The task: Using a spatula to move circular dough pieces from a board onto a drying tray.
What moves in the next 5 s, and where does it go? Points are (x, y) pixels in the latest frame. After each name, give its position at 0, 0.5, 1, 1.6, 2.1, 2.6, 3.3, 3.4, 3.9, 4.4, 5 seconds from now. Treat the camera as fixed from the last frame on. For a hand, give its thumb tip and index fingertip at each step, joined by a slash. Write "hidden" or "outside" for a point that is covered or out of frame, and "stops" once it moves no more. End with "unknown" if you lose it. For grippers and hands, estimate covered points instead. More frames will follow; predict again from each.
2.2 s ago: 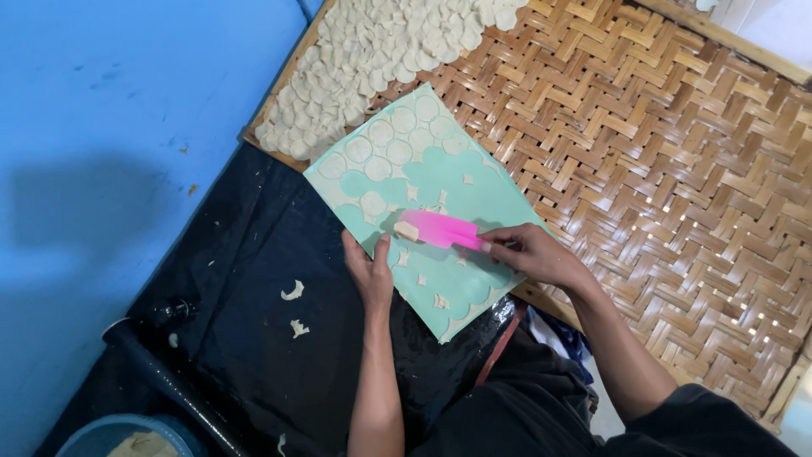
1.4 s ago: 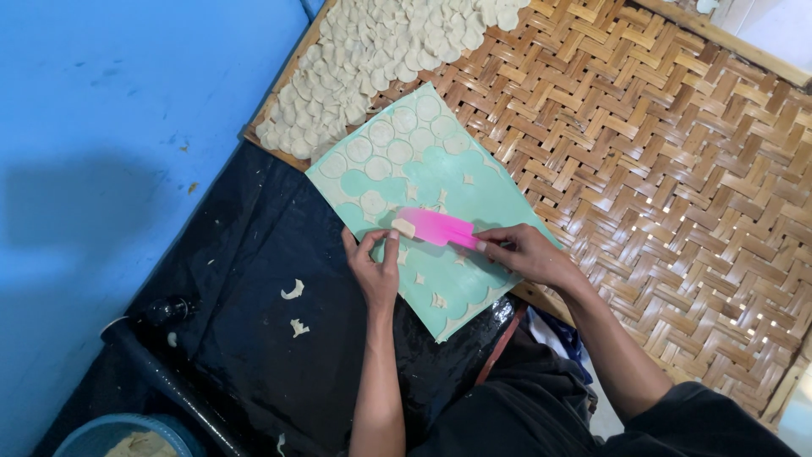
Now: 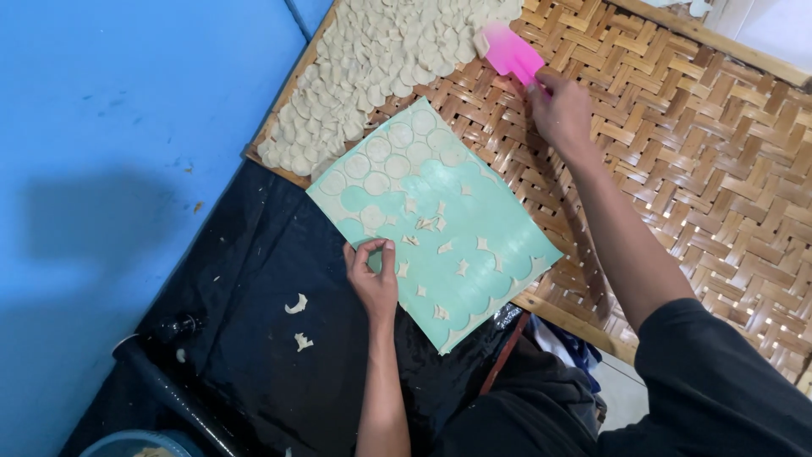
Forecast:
pink spatula: (514, 55) (522, 50) (446, 203) (428, 233) (427, 234) (432, 238) (460, 220) (478, 215) (427, 216) (421, 215) (413, 213)
left hand: (390, 244)/(386, 244) (386, 243)/(384, 242) (384, 243)/(388, 237) (384, 246)/(390, 240) (384, 246)/(388, 241) (379, 246)/(351, 224) (377, 253)/(333, 228) stops
right hand: (533, 87)/(537, 76) (542, 94)/(546, 71) (497, 227)/(483, 212) (472, 263)/(462, 239) (473, 262)/(463, 240) (472, 266)/(466, 247) (499, 253)/(497, 239) (508, 250)/(510, 236) (463, 246)/(460, 229) (458, 237)/(455, 221) (449, 234)/(444, 219)

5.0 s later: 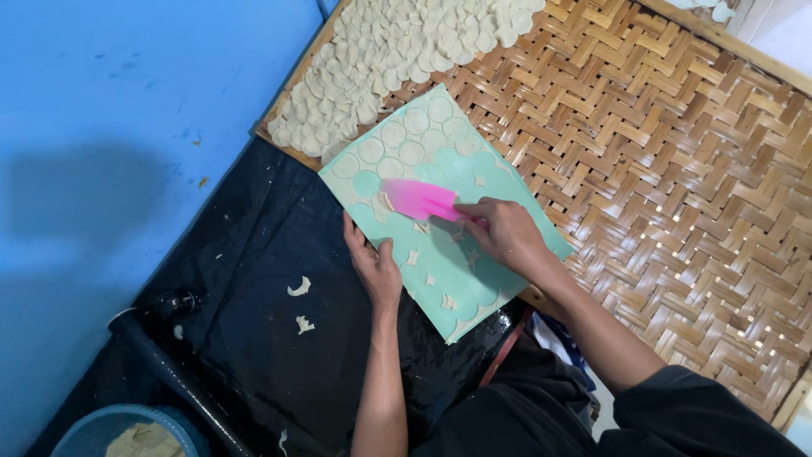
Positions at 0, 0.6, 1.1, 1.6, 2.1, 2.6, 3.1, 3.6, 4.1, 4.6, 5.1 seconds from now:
pink spatula: (425, 201) (445, 196) (445, 202) (446, 208) (497, 128) (510, 69) (509, 93) (468, 169) (462, 161) (459, 168) (448, 162)
round dough piece: (384, 202) (403, 183) (404, 194) (404, 199) (462, 107) (477, 53) hidden hidden hidden hidden hidden
left hand: (386, 241)/(347, 212) (385, 242)/(346, 211) (383, 234)/(347, 212) (388, 224)/(357, 217) (388, 227)/(355, 217) (388, 227)/(357, 219) (388, 227)/(355, 218) (387, 233)/(352, 212) stops
right hand: (461, 224)/(457, 209) (482, 224)/(479, 212) (480, 227)/(480, 214) (481, 233)/(479, 223) (524, 172)/(525, 159) (529, 103)/(535, 89) (533, 138)/(535, 117) (499, 207)/(499, 188) (491, 193)/(489, 176) (491, 196)/(487, 181) (481, 193)/(479, 175)

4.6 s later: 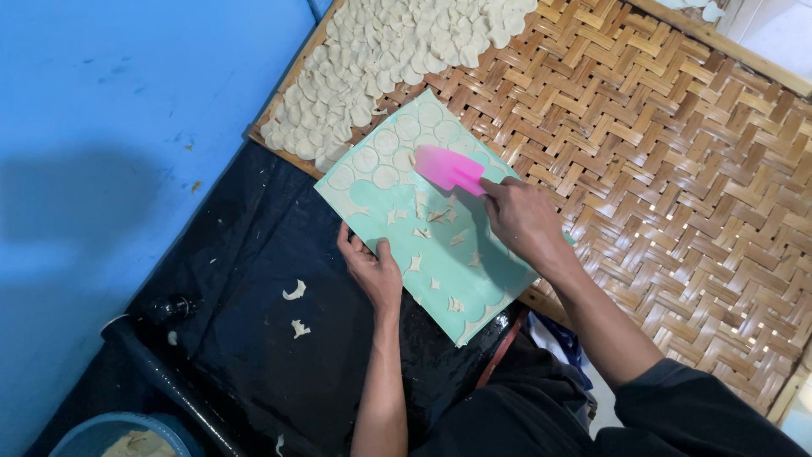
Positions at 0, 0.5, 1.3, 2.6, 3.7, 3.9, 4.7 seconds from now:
pink spatula: (452, 171) (441, 166) (486, 106) (455, 176) (433, 185) (443, 180) (506, 81)
round dough piece: (405, 160) (405, 156) (451, 85) hidden hidden hidden hidden
round dough piece: (386, 176) (386, 176) (386, 176) (386, 176) (389, 178) (399, 175) (471, 65)
right hand: (485, 199)/(480, 184) (475, 196)/(473, 178) (509, 147)/(512, 134) (492, 209)/(487, 188) (472, 211)/(464, 194) (480, 211)/(474, 195) (528, 115)/(533, 94)

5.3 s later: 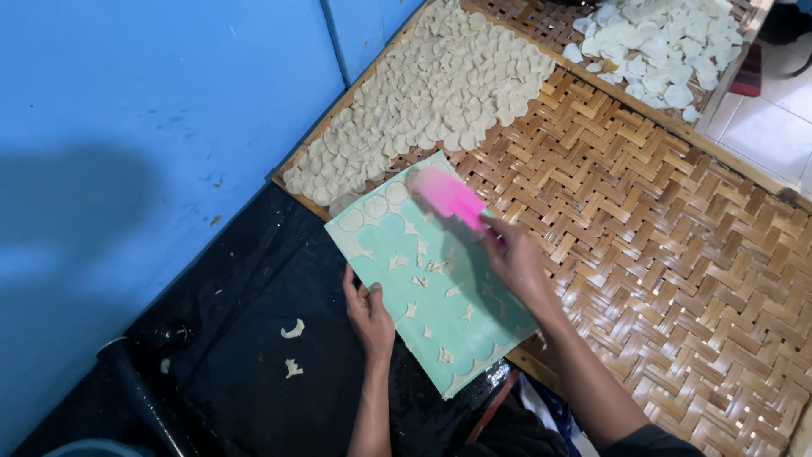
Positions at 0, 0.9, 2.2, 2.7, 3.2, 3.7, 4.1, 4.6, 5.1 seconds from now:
pink spatula: (453, 201) (418, 215) (513, 155) (527, 155) (409, 222) (404, 224) (400, 225) (410, 226) (506, 171)
round dough piece: (376, 207) (377, 206) (492, 130) (482, 140) (482, 140) (482, 140) (482, 140) (482, 140) hidden
round dough piece: (350, 220) (350, 220) (350, 220) (350, 220) (350, 220) (350, 220) (359, 219) (369, 213) (483, 146)
right hand: (489, 236)/(482, 219) (447, 245)/(444, 228) (526, 187)/(532, 179) (539, 196)/(545, 177) (442, 255)/(439, 236) (436, 256)/(432, 237) (434, 255)/(428, 238) (439, 261)/(436, 245) (518, 213)/(523, 200)

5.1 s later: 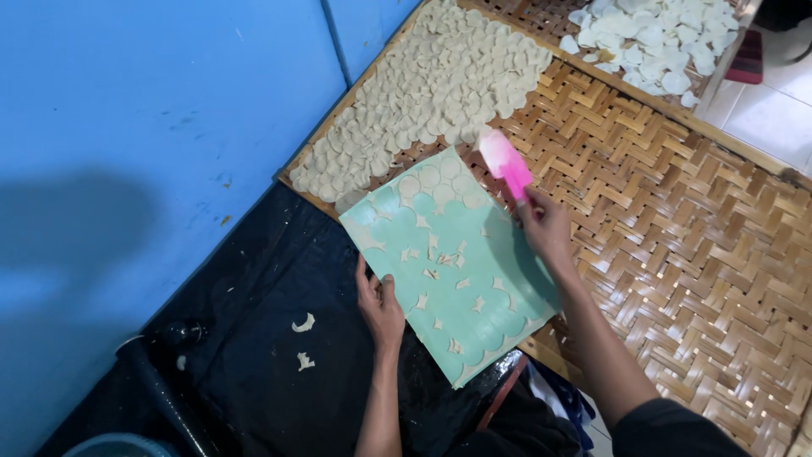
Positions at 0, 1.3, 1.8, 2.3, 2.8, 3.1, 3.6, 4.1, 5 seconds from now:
pink spatula: (506, 163) (474, 192) (463, 193) (464, 183) (467, 189) (459, 192) (459, 193) (463, 205) (451, 256)
round dough piece: (429, 176) (429, 176) (429, 176) (429, 176) (429, 176) (431, 173) (432, 165) (433, 176) (414, 242)
right hand: (520, 204)/(524, 191) (500, 227)/(500, 211) (489, 226)/(487, 211) (485, 223)/(483, 210) (490, 222)/(494, 209) (483, 223)/(483, 214) (484, 223)/(475, 219) (498, 237)/(483, 230) (488, 284)/(480, 274)

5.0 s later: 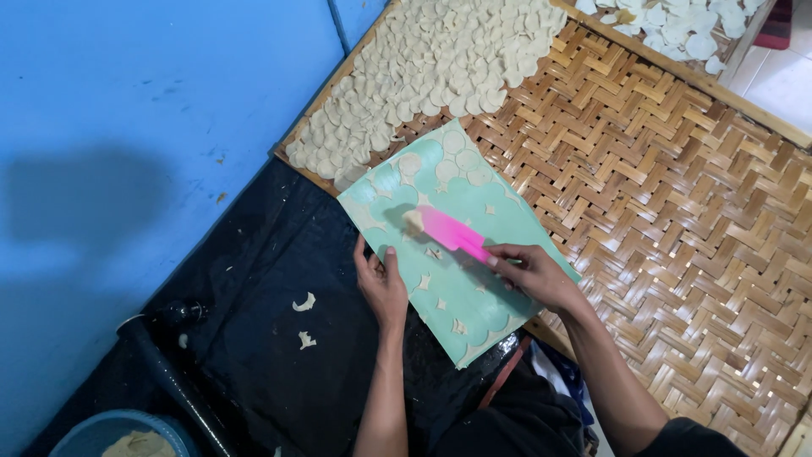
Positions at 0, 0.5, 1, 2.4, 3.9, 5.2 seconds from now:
pink spatula: (454, 234) (451, 239) (493, 183) (497, 187) (493, 167) (527, 179)
round dough piece: (415, 220) (411, 226) (459, 159) hidden hidden hidden
round dough piece: (447, 171) (447, 171) (447, 171) (447, 171) (460, 141) hidden
right hand: (491, 262)/(484, 252) (486, 267)/(478, 258) (512, 224)/(511, 211) (522, 224)/(525, 209) (517, 209)/(514, 199) (550, 214)/(555, 198)

